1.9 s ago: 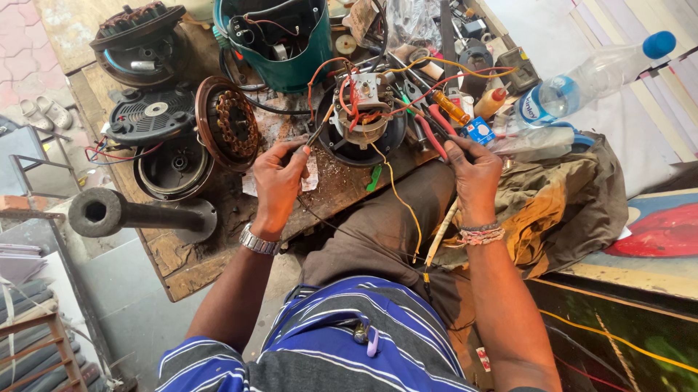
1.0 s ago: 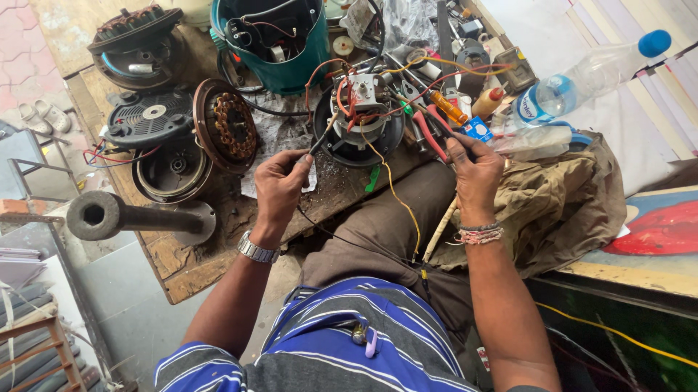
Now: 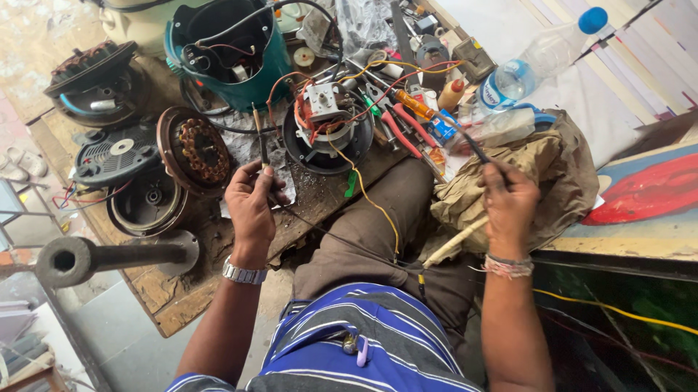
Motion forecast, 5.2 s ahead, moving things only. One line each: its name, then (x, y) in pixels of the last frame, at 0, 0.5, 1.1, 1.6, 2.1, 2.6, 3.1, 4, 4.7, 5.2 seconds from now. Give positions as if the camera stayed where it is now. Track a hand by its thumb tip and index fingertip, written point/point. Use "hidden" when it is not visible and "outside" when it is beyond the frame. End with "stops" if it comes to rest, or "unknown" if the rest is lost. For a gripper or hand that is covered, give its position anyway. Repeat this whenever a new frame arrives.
black test probe with thin black lead: (263, 145) (259, 157) (280, 166) (286, 163) stops
black test probe with cream lead: (476, 148) (498, 146) (485, 162) (461, 245) (452, 262) (453, 264) (453, 263) (457, 259) (450, 260) (449, 261)
left hand: (267, 167)/(267, 161) (267, 174)/(268, 173) (282, 183)/(285, 182) (287, 180)/(288, 178) stops
right hand: (488, 169)/(489, 163) (512, 173)/(514, 164) (501, 187)/(506, 178) (486, 259)/(494, 250) (478, 276)/(483, 258) (477, 277)/(478, 261) (476, 278)/(478, 260) (481, 272)/(485, 257) (472, 275)/(473, 257) (472, 275)/(472, 259)

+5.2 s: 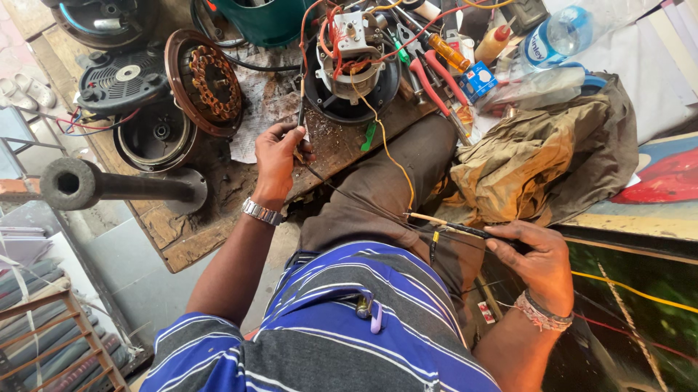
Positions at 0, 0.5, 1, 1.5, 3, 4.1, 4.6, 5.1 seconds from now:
black test probe with thin black lead: (302, 111) (302, 112) (302, 112) (301, 113) (293, 115) hidden (441, 153) (461, 217)
black test probe with cream lead: (465, 229) (464, 230) (464, 230) (464, 230) (473, 220) hidden (447, 150) (467, 217)
left hand: (301, 128)/(303, 127) (301, 128)/(303, 128) (301, 129)/(302, 128) (301, 130)/(302, 129) (295, 130)/(298, 129) (482, 219)/(470, 224) (429, 182)/(437, 182) (448, 230)/(443, 231)
right hand: (488, 245)/(491, 228) (486, 247)/(490, 229) (486, 248)/(490, 230) (485, 247)/(488, 229) (493, 237)/(496, 224) (502, 271)/(523, 253) outside unknown

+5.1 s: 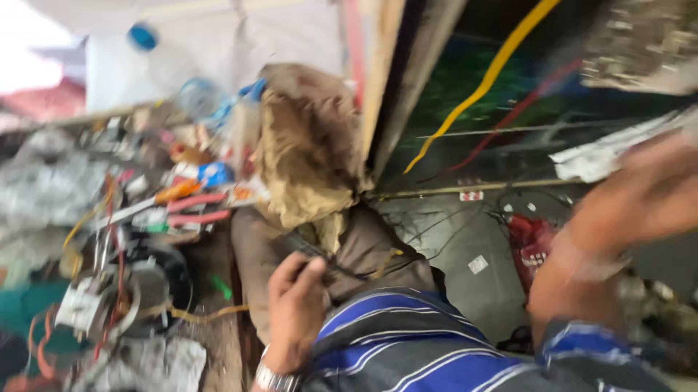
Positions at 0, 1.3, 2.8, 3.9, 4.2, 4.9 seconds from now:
wired electric motor on round black base: (118, 299) (118, 299) (119, 306) (130, 317) (142, 307) (133, 357)
left hand: (313, 267)/(313, 271) (168, 352)/(149, 354) (138, 292)/(68, 341) (188, 325)/(97, 377) (152, 337)/(103, 363) (41, 367)/outside

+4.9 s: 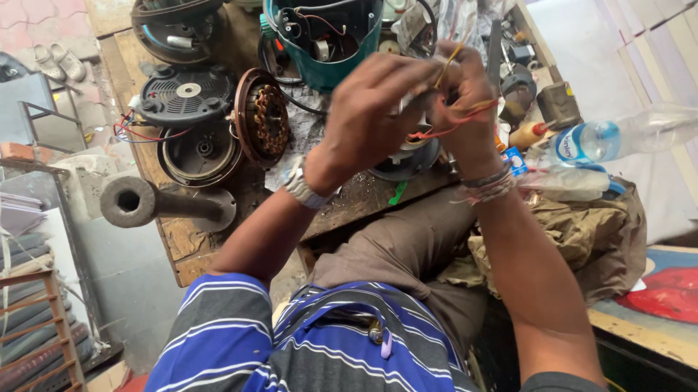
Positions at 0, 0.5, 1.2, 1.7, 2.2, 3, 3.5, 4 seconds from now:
wired electric motor on round black base: (401, 150) (405, 145) (421, 138) (415, 127) stops
teal plastic mixer housing: (324, 35) (324, 35) (324, 35) (324, 35) (324, 35) (338, 48) (331, 49) (328, 59)
left hand: (431, 98)/(435, 66) (440, 104)/(438, 61) (469, 69)/(436, 71) (333, 112)/(320, 51) (324, 81)/(307, 35) (337, 47)/(312, 23) (374, 100)/(380, 90) (299, 54)/(284, 41)
right hand: (424, 88)/(446, 53) (417, 96)/(426, 73) (433, 184)/(439, 176) (415, 199)/(425, 187) (381, 130)/(460, 50) (458, 143)/(465, 125) (431, 121)/(447, 108) (440, 106)/(460, 81)

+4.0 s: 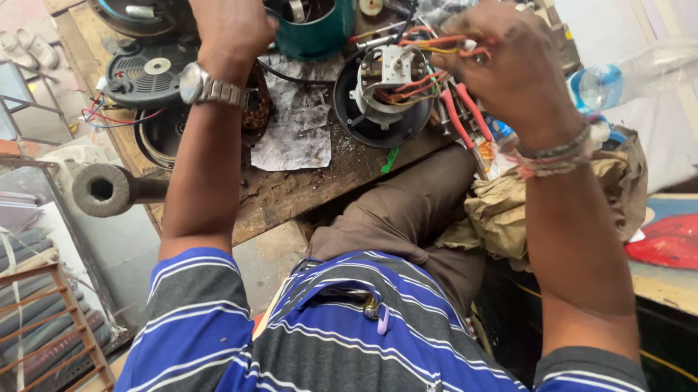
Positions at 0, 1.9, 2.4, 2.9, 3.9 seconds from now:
teal plastic mixer housing: (311, 22) outside (412, 14) (408, 52) (392, 72)
left hand: (278, 17)/(261, 3) outside (385, 111)/(385, 91) (373, 146)/(387, 137) (353, 135)/(343, 116)
right hand: (431, 63)/(451, 33) (423, 7)/outside (470, 104)/(471, 83) (474, 130)/(452, 99) (454, 133)/(459, 113)

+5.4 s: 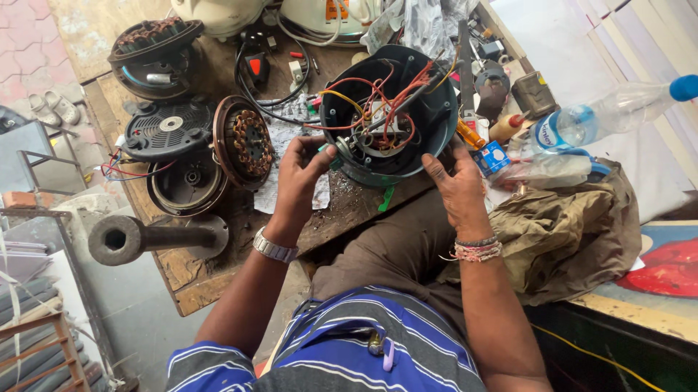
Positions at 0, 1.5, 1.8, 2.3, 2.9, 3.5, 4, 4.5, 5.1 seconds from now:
wired electric motor on round black base: (382, 126) (391, 131) (393, 135) (388, 134) (386, 129) (376, 125) (375, 135) (373, 141) (377, 137)
teal plastic mixer housing: (387, 113) (377, 112) (381, 113) (378, 114) (377, 113) (370, 111) (372, 117) (370, 114) (382, 111)
left hand: (331, 149)/(325, 138) (334, 145)/(317, 106) (357, 165)/(320, 131) (368, 168)/(327, 143) (325, 130)/(334, 105) (300, 123)/(324, 118) (304, 124)/(325, 115) (297, 106)/(313, 97) (312, 110)/(328, 92)
right hand: (422, 157)/(435, 128) (437, 128)/(428, 111) (448, 113)/(431, 101) (443, 105)/(423, 101) (427, 153)/(412, 135) (440, 123)/(409, 121) (437, 150)/(417, 132) (448, 140)/(430, 129) (406, 174)/(369, 171)

